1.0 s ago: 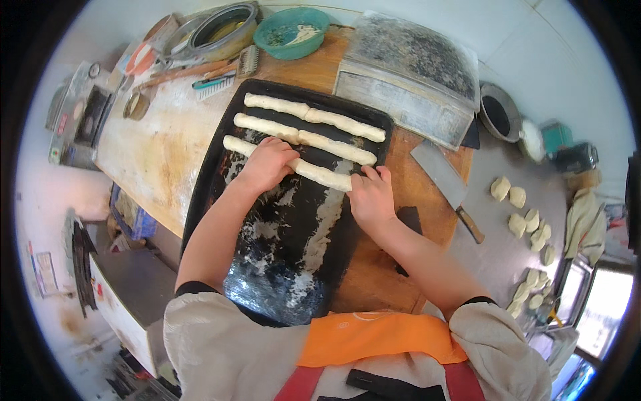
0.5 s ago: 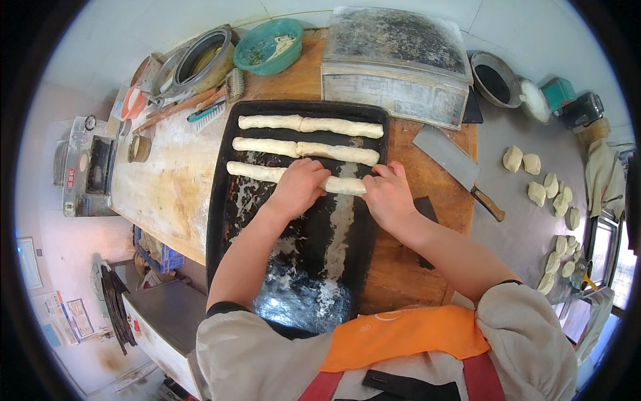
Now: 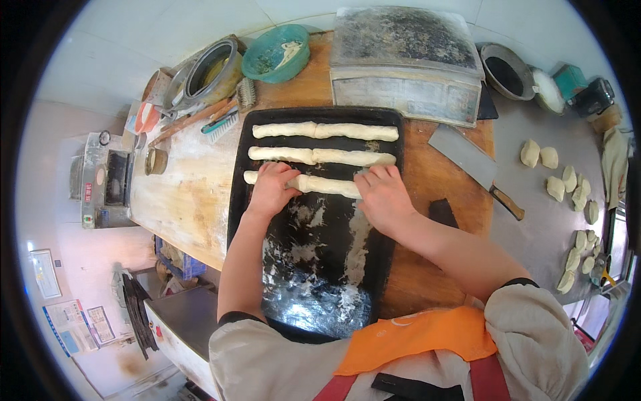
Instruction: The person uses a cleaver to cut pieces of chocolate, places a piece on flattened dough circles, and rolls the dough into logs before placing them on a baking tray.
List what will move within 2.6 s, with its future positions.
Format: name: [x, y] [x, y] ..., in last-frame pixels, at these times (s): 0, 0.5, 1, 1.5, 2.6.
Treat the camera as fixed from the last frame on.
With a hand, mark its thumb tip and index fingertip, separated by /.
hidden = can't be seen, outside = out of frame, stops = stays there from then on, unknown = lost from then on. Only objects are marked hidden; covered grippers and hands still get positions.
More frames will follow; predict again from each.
rolled dough log: [343, 187] [341, 185] [355, 191] [379, 202] [379, 202]
rolled dough log: [272, 179] [272, 178] [274, 180] [313, 197] [313, 197]
round dough piece: [566, 282] [566, 282] [566, 282] [566, 282] [528, 245]
left hand: [295, 193]/[297, 172] [284, 193]/[286, 167] [277, 186]/[271, 163] [351, 223]/[343, 198] [504, 281]/[504, 261]
right hand: [367, 197]/[364, 186] [354, 197]/[350, 187] [396, 215]/[391, 193] [549, 279]/[564, 266] [498, 281]/[512, 248]

